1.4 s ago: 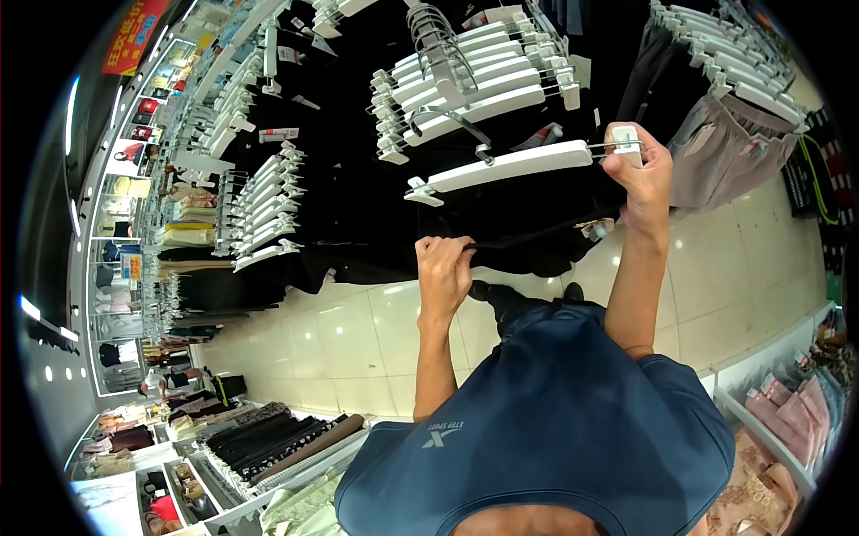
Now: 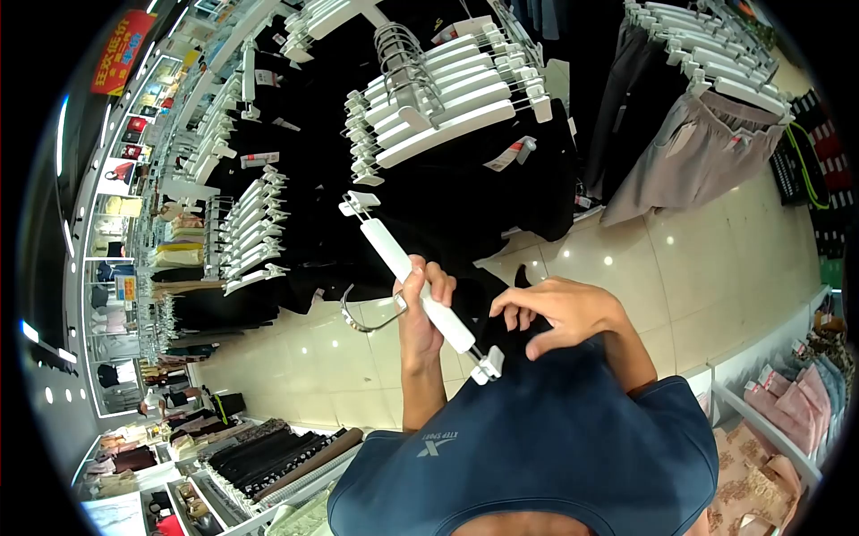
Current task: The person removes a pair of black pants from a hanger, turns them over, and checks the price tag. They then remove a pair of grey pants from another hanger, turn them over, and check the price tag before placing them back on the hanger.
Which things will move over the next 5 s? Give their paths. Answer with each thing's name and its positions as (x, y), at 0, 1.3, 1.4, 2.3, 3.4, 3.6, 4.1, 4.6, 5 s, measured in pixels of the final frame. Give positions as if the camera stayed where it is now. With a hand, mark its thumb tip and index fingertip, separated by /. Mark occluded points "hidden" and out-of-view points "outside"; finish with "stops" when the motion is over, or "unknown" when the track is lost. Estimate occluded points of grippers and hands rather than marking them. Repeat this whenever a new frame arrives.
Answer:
black pants on white clip hanger: (463, 288) (436, 245) (433, 237) (410, 245) (515, 279) (513, 294) (503, 293) (494, 280) (498, 249)
left hand: (417, 265)/(426, 277) (271, 255)/(349, 276) (267, 244)/(345, 266) (223, 286)/(298, 295) (497, 289)/(489, 257) (511, 301)/(494, 274) (480, 280)/(477, 279) (435, 273)/(432, 266) (443, 269)/(442, 270)
right hand: (524, 359)/(501, 312) (516, 323)/(502, 298) (516, 332)/(506, 307) (511, 315)/(502, 300) (515, 256)/(520, 268) (480, 281)/(515, 292) (498, 329)/(488, 297) (565, 301)/(555, 278) (602, 212)/(588, 194)

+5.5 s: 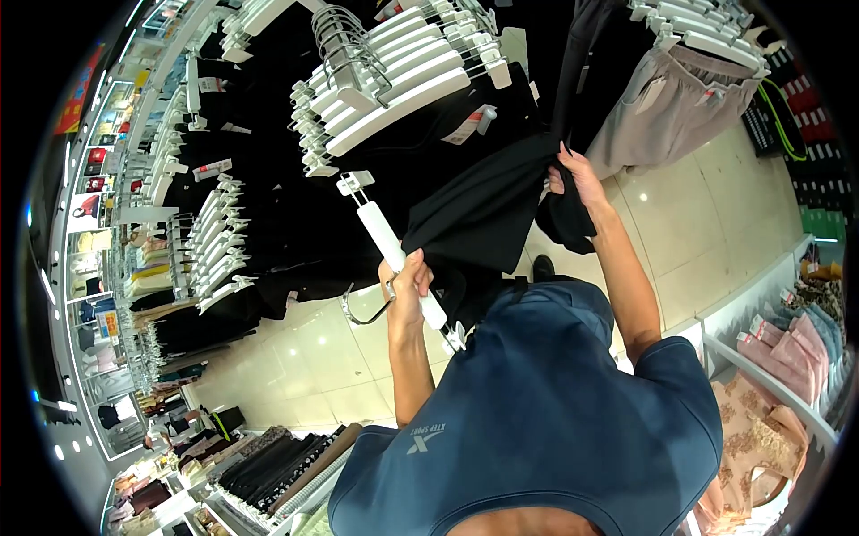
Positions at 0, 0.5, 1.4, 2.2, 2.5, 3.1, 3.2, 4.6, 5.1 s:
black pants on white clip hanger: (470, 221) (469, 218) (469, 262) (503, 249) (495, 235) (493, 230) (491, 230) (495, 230) (477, 232)
left hand: (417, 250)/(419, 261) (417, 239)/(424, 241) (461, 225)/(433, 208) (409, 228)/(414, 219) (449, 237)/(425, 202) (479, 236)/(459, 231) (478, 234)/(468, 219) (489, 253)/(480, 240) (539, 288)/(544, 246)
right hand: (558, 144)/(553, 155) (546, 155)/(542, 165) (523, 327)/(500, 249) (577, 255)/(541, 242) (584, 214)/(536, 225) (570, 210)/(522, 220) (565, 215)/(517, 220) (560, 219)/(514, 213) (513, 223)/(480, 222)

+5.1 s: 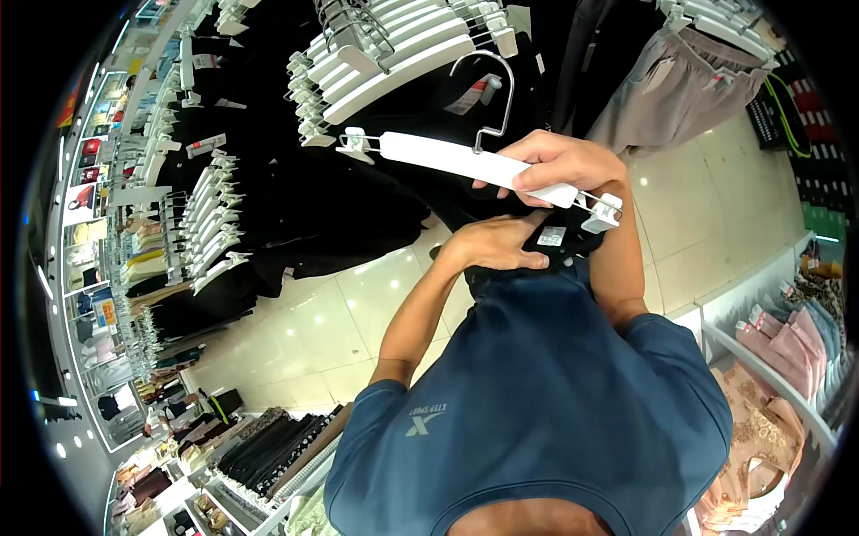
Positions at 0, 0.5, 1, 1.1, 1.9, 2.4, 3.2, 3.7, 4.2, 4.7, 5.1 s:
black pants on white clip hanger: (481, 201) (472, 206) (471, 179) (472, 178) (482, 183) (480, 191) (482, 189) (475, 195) (494, 210) (464, 188) (505, 179)
left hand: (543, 261)/(548, 219) (553, 240)/(560, 220) (520, 217)/(528, 198) (518, 215)/(528, 197) (525, 222)/(535, 214) (531, 232)/(541, 225) (511, 214)/(514, 201) (465, 217)/(446, 205) (475, 203)/(481, 212) (481, 180)/(498, 181) (473, 195)/(457, 184)
right hand: (520, 189)/(484, 188) (516, 186)/(485, 192) (533, 159)/(495, 160) (533, 158)/(495, 159) (537, 162)/(502, 166) (538, 170)/(499, 170) (553, 176)/(513, 174) (555, 185)/(513, 177) (546, 210)/(525, 203) (526, 204)/(536, 183) (546, 171)/(550, 165)

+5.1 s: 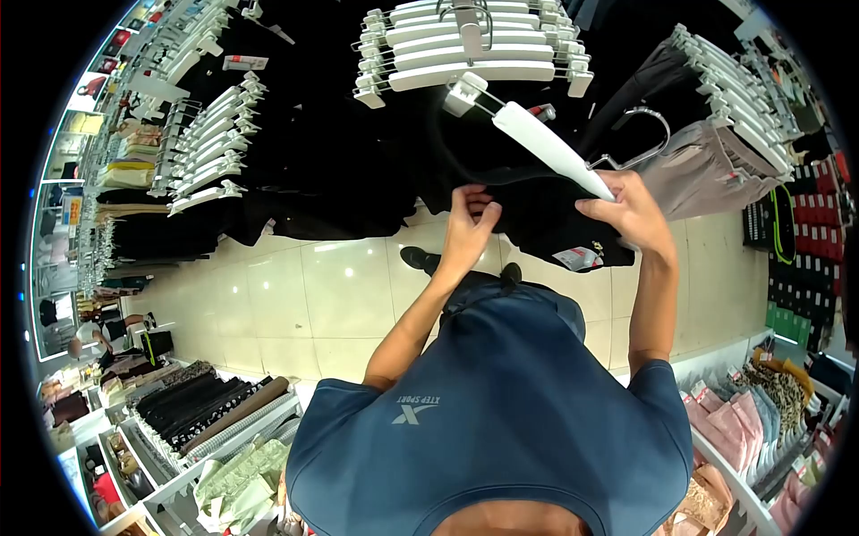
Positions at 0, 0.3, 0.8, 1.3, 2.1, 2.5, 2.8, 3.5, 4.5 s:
black pants on white clip hanger: (537, 201) (524, 174) (596, 187) (591, 201) (542, 207) (538, 206) (524, 226) (493, 223) (470, 169)
left hand: (496, 205)/(483, 190) (481, 249)/(510, 274) (472, 201)/(476, 187) (344, 232)/(358, 204) (436, 197)/(441, 184) (427, 202)/(428, 190) (426, 230)/(429, 212) (445, 189)/(407, 156) (376, 145)/(367, 140)
right hand: (584, 206)/(587, 202) (612, 203)/(593, 173) (695, 263)/(681, 235) (723, 259)/(720, 236) (652, 244)/(647, 229) (643, 242)/(639, 228) (618, 240)/(618, 231) (557, 213)/(566, 206) (492, 107)/(503, 99)

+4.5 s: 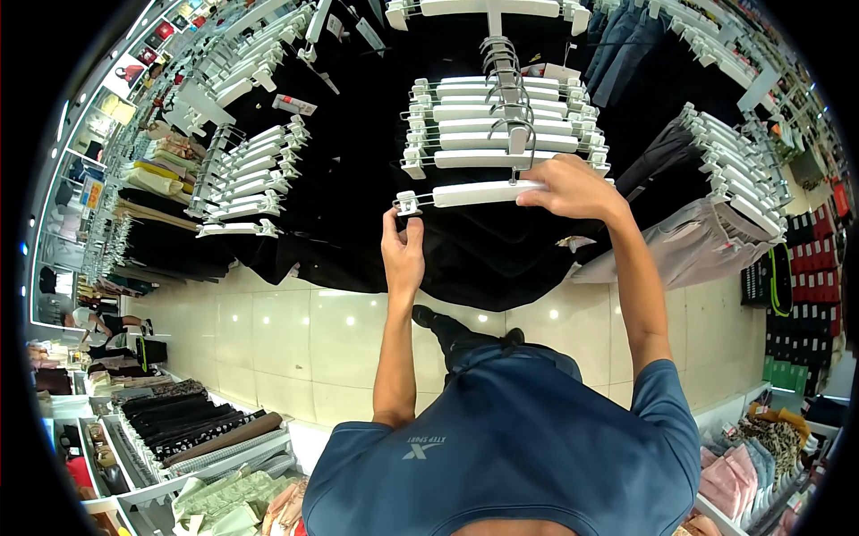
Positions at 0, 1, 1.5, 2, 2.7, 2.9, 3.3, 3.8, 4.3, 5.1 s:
grey pants on white clip hanger: (698, 244) (698, 244) (698, 244) (698, 244) (698, 244) (698, 244) (698, 244) (698, 244) (698, 244) (723, 254)
left hand: (418, 217)/(408, 210) (428, 243)/(414, 235) (460, 320)/(458, 325) (473, 329)/(476, 330) (476, 359)/(476, 362) (458, 358)/(460, 359) (495, 347)/(496, 362) (623, 315)/(622, 315) (690, 232)/(687, 227) (731, 217)/(718, 212)
right hand: (525, 197)/(533, 189) (582, 194)/(589, 188) (564, 353)/(563, 355) (560, 380)/(557, 381) (563, 412)/(560, 414) (564, 418)/(563, 421) (593, 385)/(590, 385) (625, 423)/(622, 424) (711, 326)/(706, 323) (775, 248)/(771, 245)

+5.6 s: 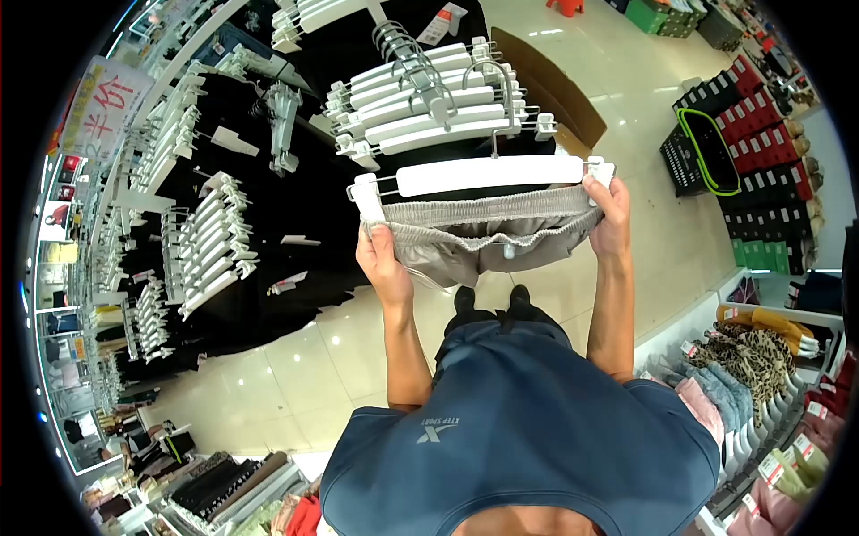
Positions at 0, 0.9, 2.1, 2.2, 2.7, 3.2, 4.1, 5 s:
grey pants on white clip hanger: (490, 239) (478, 284) (451, 285) (445, 288) (449, 287) (471, 283) (461, 285) (470, 287)
left hand: (375, 222)/(384, 206) (385, 313)/(361, 298) (331, 345)/(365, 324) (324, 355)/(362, 330) (330, 353)/(367, 331) (374, 349)/(375, 324) (341, 352)/(368, 335) (376, 357)/(367, 337)
right hand: (590, 178)/(580, 169) (549, 232)/(548, 219) (483, 252)/(482, 246) (474, 255)/(473, 252) (498, 258)/(493, 257) (535, 259)/(529, 250) (521, 259)/(515, 256) (527, 260)/(522, 253)

